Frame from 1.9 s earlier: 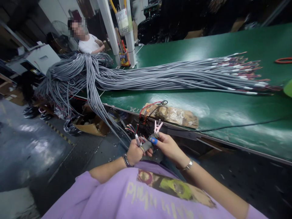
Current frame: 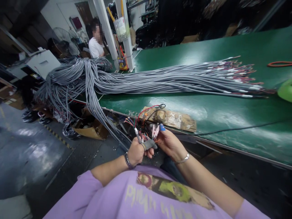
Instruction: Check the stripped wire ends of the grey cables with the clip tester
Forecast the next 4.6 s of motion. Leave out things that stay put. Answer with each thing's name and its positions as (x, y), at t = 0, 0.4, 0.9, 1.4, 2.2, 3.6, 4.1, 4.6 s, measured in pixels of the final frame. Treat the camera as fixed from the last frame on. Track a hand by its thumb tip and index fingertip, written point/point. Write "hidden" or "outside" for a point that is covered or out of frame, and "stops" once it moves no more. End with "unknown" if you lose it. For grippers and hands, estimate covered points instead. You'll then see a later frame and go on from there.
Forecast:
grey cables with stripped coloured wire ends: (139, 137) (139, 138) (137, 139) (141, 140) (136, 142) (134, 146) (136, 146) (141, 144)
left hand: (155, 139)/(152, 147) (155, 141)/(152, 148) (153, 139)/(153, 146) (155, 140)/(154, 148) (151, 139)/(151, 145) (152, 147)/(152, 145) (152, 147)/(154, 144) (160, 147)/(159, 145)

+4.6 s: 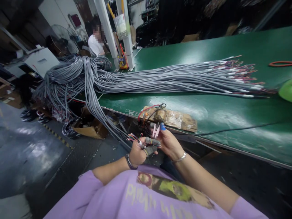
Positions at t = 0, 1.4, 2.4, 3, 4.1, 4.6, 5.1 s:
grey cables with stripped coloured wire ends: (141, 144) (147, 150) (145, 145) (136, 141) (144, 146) (140, 146) (137, 143)
left hand: (160, 147)/(159, 145) (157, 156)/(152, 159) (157, 151)/(153, 157) (149, 142)/(148, 148) (157, 150)/(150, 158) (154, 148)/(147, 155) (150, 145)/(146, 153)
right hand: (158, 124)/(150, 128) (156, 151)/(159, 152) (149, 146)/(150, 146) (150, 145)/(154, 148) (149, 146)/(151, 148) (149, 145)/(149, 144) (149, 144)/(151, 147)

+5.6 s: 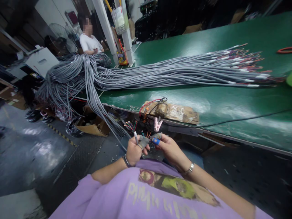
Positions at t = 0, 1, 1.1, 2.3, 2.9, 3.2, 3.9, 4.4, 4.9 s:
grey cables with stripped coloured wire ends: (136, 138) (136, 139) (136, 138) (142, 129) (144, 130) (142, 132) (144, 132) (143, 133) (141, 133)
left hand: (149, 137)/(147, 144) (149, 138)/(146, 145) (149, 137)/(146, 145) (157, 138)/(155, 142) (158, 138)/(156, 142) (159, 141)/(156, 146) (162, 138)/(155, 144) (161, 139)/(154, 145) (158, 139)/(155, 145)
right hand: (151, 139)/(153, 141) (153, 138)/(155, 141) (153, 138)/(155, 142) (164, 119)/(154, 128) (161, 117)/(154, 122) (161, 117)/(153, 124) (159, 117)/(154, 123) (160, 116)/(154, 122) (159, 119)/(153, 122)

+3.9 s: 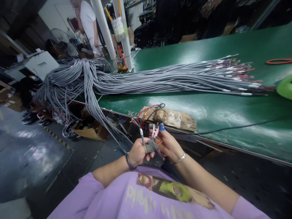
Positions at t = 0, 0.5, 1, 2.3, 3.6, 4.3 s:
left hand: (160, 144)/(153, 150) (159, 145)/(152, 151) (156, 146)/(153, 151) (153, 144)/(150, 151) (152, 141)/(149, 148) (153, 141)/(150, 149)

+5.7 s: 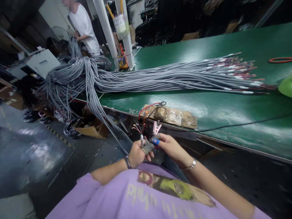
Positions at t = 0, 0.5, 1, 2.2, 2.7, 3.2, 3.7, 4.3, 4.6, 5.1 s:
grey cables with stripped coloured wire ends: (142, 141) (139, 135) (142, 134) (146, 137) (140, 139) (143, 138) (140, 141) (142, 138) stops
left hand: (155, 143)/(151, 151) (155, 138)/(153, 145) (158, 139)/(155, 146) (160, 138)/(155, 145) (153, 140)/(151, 145) (154, 138)/(151, 144) (153, 141)/(149, 147) (155, 137)/(150, 142) stops
right hand: (150, 139)/(153, 142) (161, 126)/(157, 134) (158, 120)/(153, 126) (158, 124)/(153, 126) (159, 125)/(153, 128) (159, 124)/(153, 126) (162, 125)/(157, 133) (157, 124)/(155, 130) (159, 120)/(152, 127) (159, 119)/(152, 125)

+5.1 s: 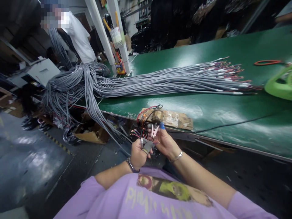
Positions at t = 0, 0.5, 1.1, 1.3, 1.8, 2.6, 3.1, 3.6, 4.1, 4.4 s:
grey cables with stripped coloured wire ends: (142, 142) (143, 146) (142, 144) (147, 147) (133, 142) (133, 141) (133, 141) (136, 143) (136, 145) (138, 142)
left hand: (154, 141)/(150, 147) (158, 150)/(150, 153) (154, 144)/(149, 150) (159, 151)/(152, 156) (146, 139)/(144, 146) (145, 139)/(144, 146) (147, 141)/(146, 147) (151, 145)/(149, 152) (149, 145)/(147, 151) (152, 142)/(151, 149)
right hand: (157, 122)/(151, 128) (151, 144)/(153, 147) (155, 146)/(156, 148) (150, 144)/(153, 148) (147, 139)/(150, 144) (148, 139)/(151, 142) (156, 135)/(154, 139) (150, 142)/(150, 144) (153, 136)/(152, 138) (157, 128)/(153, 136)

